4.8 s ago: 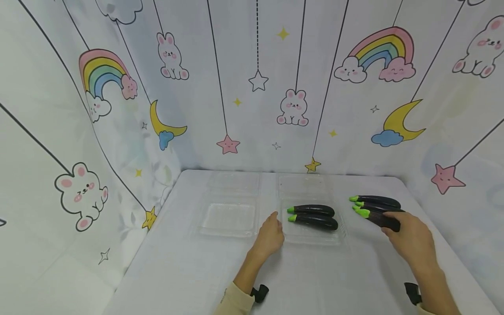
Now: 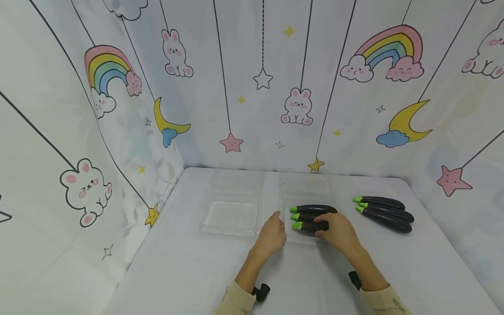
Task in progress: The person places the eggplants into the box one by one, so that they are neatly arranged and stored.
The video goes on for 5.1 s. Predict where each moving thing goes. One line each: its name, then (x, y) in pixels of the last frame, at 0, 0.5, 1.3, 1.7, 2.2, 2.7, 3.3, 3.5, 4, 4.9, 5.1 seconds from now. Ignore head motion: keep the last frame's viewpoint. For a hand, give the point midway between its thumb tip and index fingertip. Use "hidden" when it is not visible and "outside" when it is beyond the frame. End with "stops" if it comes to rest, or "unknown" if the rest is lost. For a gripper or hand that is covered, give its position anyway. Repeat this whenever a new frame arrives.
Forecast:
left hand: (282, 219) (282, 219) (283, 214) (282, 203) (282, 193) stops
right hand: (318, 229) (316, 228) (330, 216) (338, 205) (348, 196) (347, 196) (343, 197) stops

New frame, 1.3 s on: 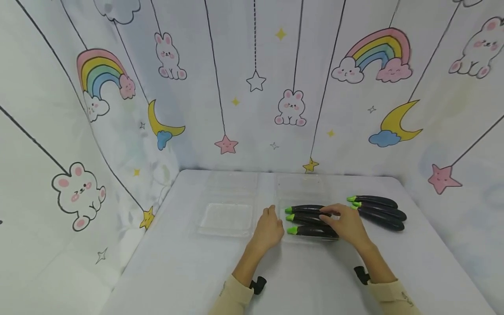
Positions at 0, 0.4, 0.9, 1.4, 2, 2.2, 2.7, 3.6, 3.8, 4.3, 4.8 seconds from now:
left hand: (278, 214) (277, 204) (277, 193) (276, 193) (276, 191) (276, 192) (276, 190) (276, 192) (277, 192) stops
right hand: (323, 215) (332, 204) (341, 195) (341, 195) (337, 197) (336, 197) (338, 196) (336, 196) (337, 198) (339, 201) (342, 201)

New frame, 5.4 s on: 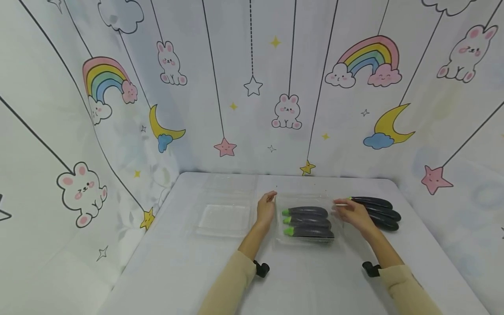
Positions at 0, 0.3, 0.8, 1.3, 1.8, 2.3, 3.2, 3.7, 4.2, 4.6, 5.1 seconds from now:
dark purple eggplant with green stem: (310, 232) (310, 232) (310, 232) (310, 232) (310, 232) (310, 232) (310, 234) (311, 226) (313, 215) (312, 210) (312, 206)
clear plastic clamshell box: (306, 220) (306, 220) (307, 221) (307, 222) (309, 223) (309, 223) (308, 222) (309, 215) (312, 206) (311, 201) (310, 198)
left hand: (275, 198) (273, 203) (274, 219) (278, 232) (277, 233) (277, 234) (277, 232) (280, 225) (284, 214) (284, 208) (283, 205)
right hand: (338, 205) (342, 208) (348, 226) (348, 234) (347, 240) (347, 241) (346, 240) (347, 235) (347, 223) (346, 217) (345, 212)

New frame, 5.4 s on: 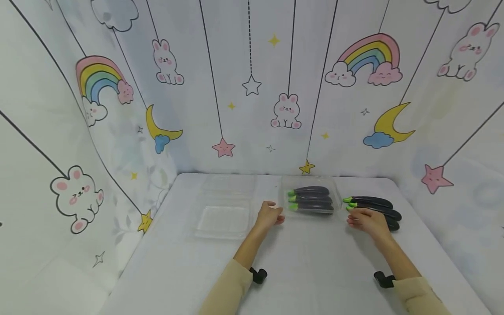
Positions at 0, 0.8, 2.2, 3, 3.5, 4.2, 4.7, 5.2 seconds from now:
dark purple eggplant with green stem: (386, 221) (386, 221) (368, 217) (368, 216) (370, 212) (372, 203) (361, 198) (347, 194)
left hand: (280, 206) (257, 207) (186, 216) (190, 217) stops
right hand: (353, 211) (364, 214) (382, 221) (383, 222) (384, 217) (385, 209) (374, 202) (360, 198)

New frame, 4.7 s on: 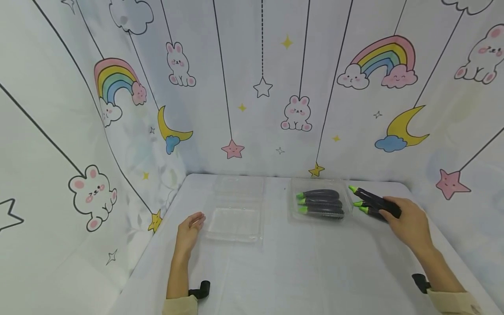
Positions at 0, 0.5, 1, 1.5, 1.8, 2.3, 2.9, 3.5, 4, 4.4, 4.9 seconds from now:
dark purple eggplant with green stem: (378, 202) (363, 198) (346, 197) (329, 196) (322, 195) (310, 196) (299, 196) (283, 197) (271, 197) (260, 198) (250, 200)
right hand: (387, 206) (373, 202) (354, 200) (337, 199) (330, 199) (318, 199) (307, 199) (290, 199) (277, 200) (267, 200) (258, 201)

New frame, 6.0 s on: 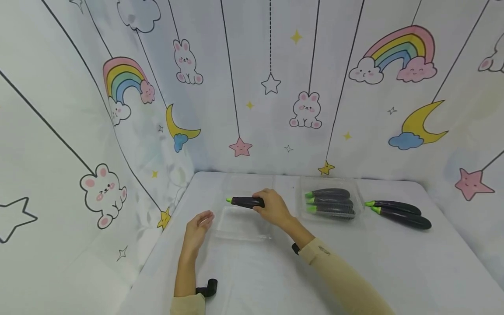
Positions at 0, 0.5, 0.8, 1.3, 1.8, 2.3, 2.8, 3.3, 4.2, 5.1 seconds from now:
right hand: (254, 203) (252, 209) (252, 211) (253, 211) (256, 208) (266, 205) (283, 203) (299, 204) (333, 207) (372, 210)

